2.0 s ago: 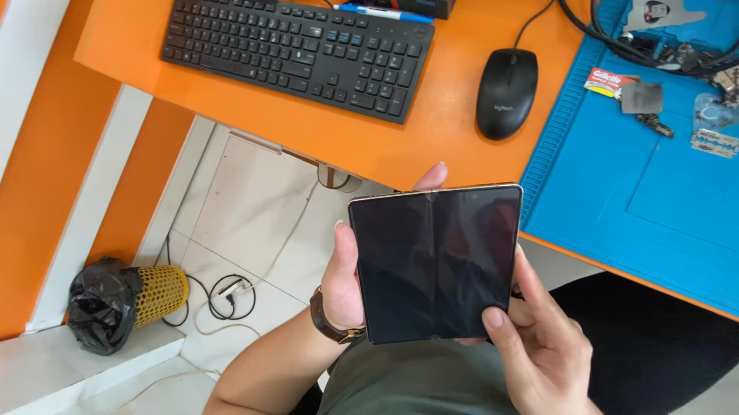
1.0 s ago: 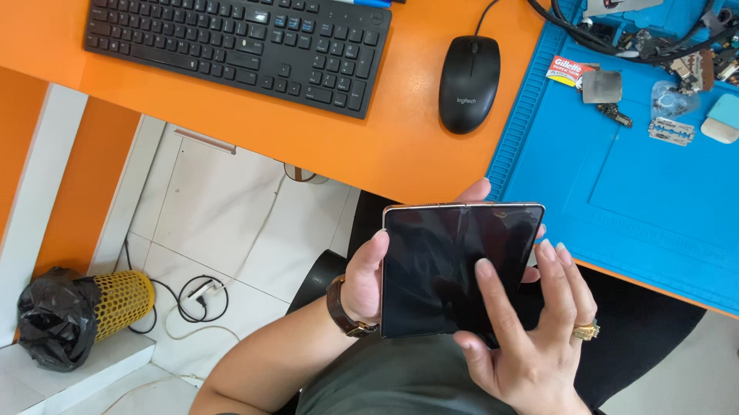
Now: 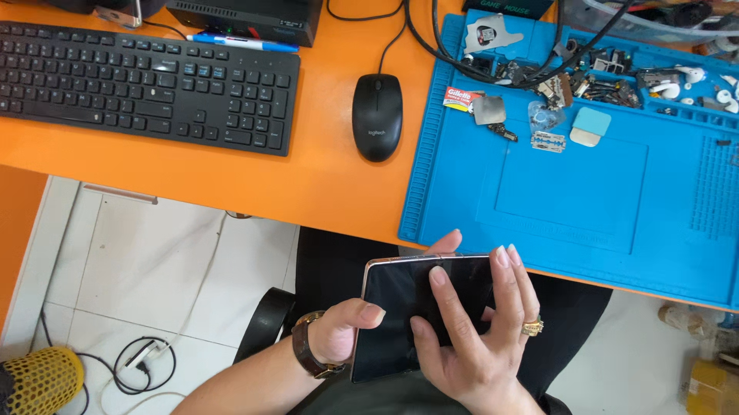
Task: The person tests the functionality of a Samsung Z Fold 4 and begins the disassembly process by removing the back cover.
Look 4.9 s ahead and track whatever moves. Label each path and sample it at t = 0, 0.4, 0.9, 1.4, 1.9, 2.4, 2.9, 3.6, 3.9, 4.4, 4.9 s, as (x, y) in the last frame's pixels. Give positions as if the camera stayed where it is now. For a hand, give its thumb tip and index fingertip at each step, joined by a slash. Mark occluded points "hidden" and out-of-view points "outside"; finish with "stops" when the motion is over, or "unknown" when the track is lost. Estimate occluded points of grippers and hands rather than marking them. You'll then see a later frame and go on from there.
beige Samsung foldable phone: (430, 317) (434, 309) (465, 318) (491, 285) (510, 281) (474, 249) (478, 255) (518, 251) (629, 230) (654, 229) (555, 213)
left hand: (378, 317)/(439, 301) (380, 298)/(436, 286) (486, 315)/(481, 218) (493, 299)/(496, 217) (531, 313)/(496, 205) (498, 278)/(473, 178) (515, 302)/(463, 181) (533, 306)/(503, 206) (633, 221)/(625, 184) (606, 175)/(612, 173) (540, 142)/(558, 151)
right hand: (419, 318)/(437, 279) (431, 315)/(510, 258) (488, 304)/(461, 279) (511, 284)/(507, 257) (528, 329)/(513, 249) (465, 342)/(481, 258) (484, 317)/(479, 252) (574, 323)/(529, 235) (642, 319)/(716, 252) outside (569, 301)/(606, 204)

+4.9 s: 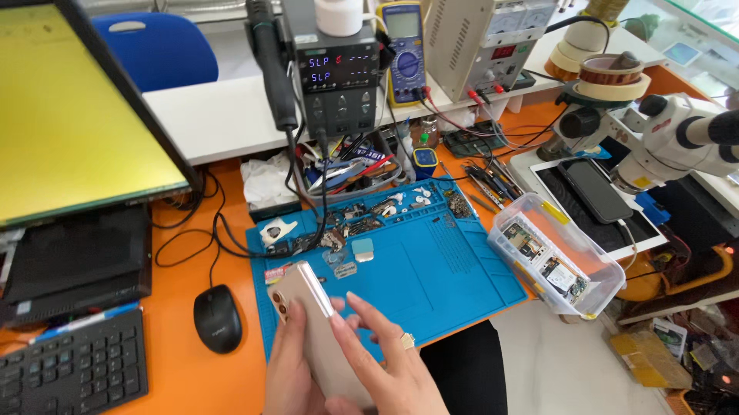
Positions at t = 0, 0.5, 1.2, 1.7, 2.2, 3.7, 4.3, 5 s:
beige Samsung foldable phone: (320, 337) (318, 328) (348, 342) (351, 361) (360, 369) (333, 294) (337, 308) (335, 306)
left hand: (293, 302)/(324, 292) (316, 339)/(301, 287) (327, 361)/(305, 296) (294, 361)/(320, 294) (315, 377)/(344, 320) (360, 317)/(323, 270) (312, 325)/(323, 328) (297, 330)/(291, 312)
right hand: (331, 390)/(330, 320) (351, 371)/(345, 326) (398, 357)/(363, 341) (396, 361)/(345, 359) (401, 366)/(362, 342) (365, 331)/(349, 298) (386, 305)/(360, 296) (351, 312)/(351, 293)

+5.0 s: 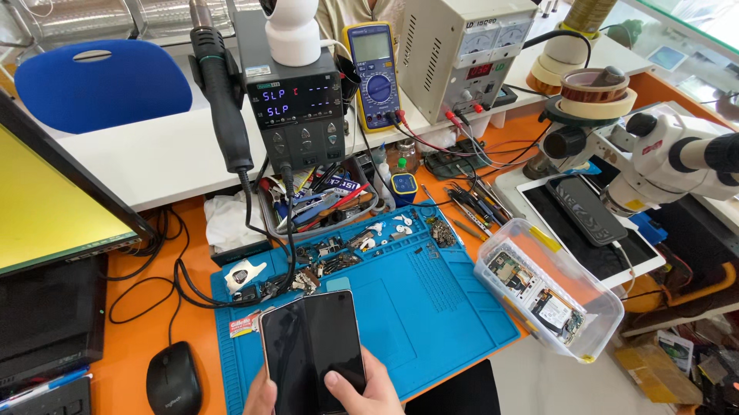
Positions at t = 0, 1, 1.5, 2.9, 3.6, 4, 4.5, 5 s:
beige Samsung foldable phone: (313, 355) (333, 355) (315, 373) (322, 371) (423, 322) (427, 316) (410, 322) (410, 322)
left hand: (272, 384)/(268, 360) (280, 373)/(307, 343) (291, 347)/(284, 323) (302, 343)/(290, 320) outside outside outside outside
right hand: (325, 369)/(328, 341) (350, 383)/(346, 362) (339, 395)/(337, 365) (345, 392)/(341, 363) (437, 334)/(452, 301) (436, 324)/(459, 293) (292, 359)/(298, 324) outside/(159, 377)

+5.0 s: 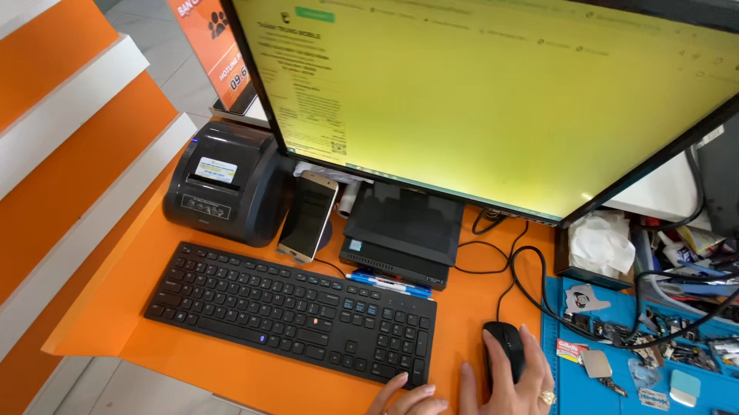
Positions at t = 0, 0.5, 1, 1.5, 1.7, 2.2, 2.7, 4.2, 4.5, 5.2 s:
black Logitech wired mouse: (503, 355) (496, 349) (498, 365) (497, 361) (496, 360) (499, 357) (495, 353) (473, 340) stops
left hand: outside/(447, 413) (200, 301)/(150, 267) (127, 279)/(97, 301) (199, 336)/(176, 297) (241, 348)/(225, 307) (243, 339)/(224, 302) (240, 339)/(228, 302) unknown
right hand: (465, 368)/(487, 342) (477, 367)/(491, 335) (478, 379)/(489, 347) (477, 382)/(489, 350) (477, 380)/(489, 348) (477, 373)/(491, 342) (473, 370)/(487, 339) outside outside outside

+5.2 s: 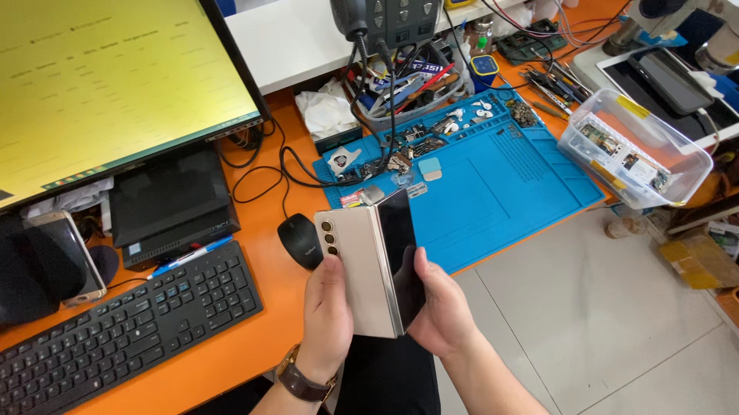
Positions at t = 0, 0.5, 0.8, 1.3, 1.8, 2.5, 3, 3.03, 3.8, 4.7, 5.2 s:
beige Samsung foldable phone: (369, 265) (337, 261) (307, 274) (343, 258) (419, 241) (460, 188) (453, 189) (454, 189) (430, 201) (381, 205) (394, 209)
black smartphone with charging cable: (672, 81) (672, 81) (672, 81) (672, 81) (672, 81) (672, 81) (683, 73) (686, 74) outside (500, 183) (496, 180)
left hand: (332, 264)/(361, 268) (316, 255)/(314, 223) (299, 259)/(305, 226) (334, 266)/(333, 236) (399, 223)/(407, 212) (451, 184)/(463, 174) (450, 191)/(454, 171) (451, 191)/(455, 171) (436, 201)/(457, 171) (400, 207)/(411, 190) (411, 208)/(418, 188)
right hand: (421, 252)/(387, 250) (369, 271)/(372, 237) (329, 297)/(351, 235) (348, 299)/(340, 247) (434, 254)/(403, 238) (711, 108)/(737, 90) (683, 93)/(709, 80) (690, 89)/(708, 81) outside (510, 188)/(521, 173) (497, 186)/(523, 176)

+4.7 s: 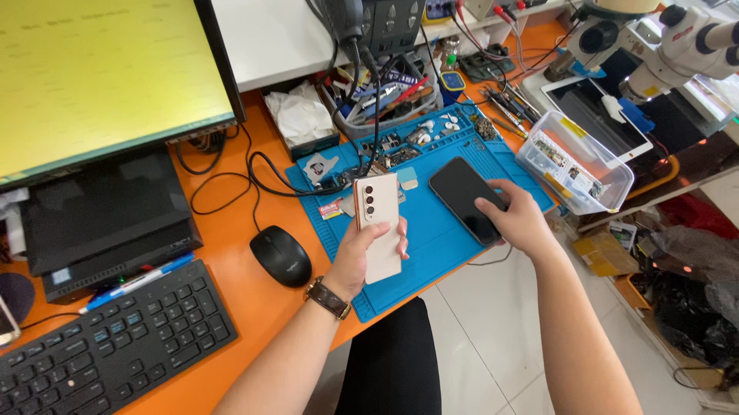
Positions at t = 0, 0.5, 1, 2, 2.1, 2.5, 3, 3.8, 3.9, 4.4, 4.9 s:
beige Samsung foldable phone: (378, 228) (386, 233) (393, 222) (399, 220) (397, 223) (392, 221) (392, 232) (300, 296) (265, 324) (307, 330) (378, 316)
left hand: (389, 228)/(398, 210) (396, 227)/(399, 207) (399, 229)/(379, 188) (398, 234)/(389, 193) (397, 232)/(387, 191) (391, 229)/(380, 189) (386, 227)/(376, 191) (254, 294)/(269, 251) (233, 332)/(266, 272) (285, 369)/(312, 291) (345, 263)/(424, 269)
right hand: (482, 205)/(488, 192) (468, 203)/(488, 193) (399, 266)/(401, 221) (403, 270)/(407, 233) (403, 268)/(407, 231) (400, 264)/(406, 225) (407, 266)/(413, 230) (351, 261)/(323, 253) (317, 274)/(284, 264) (334, 304)/(355, 230) (395, 333)/(367, 279)

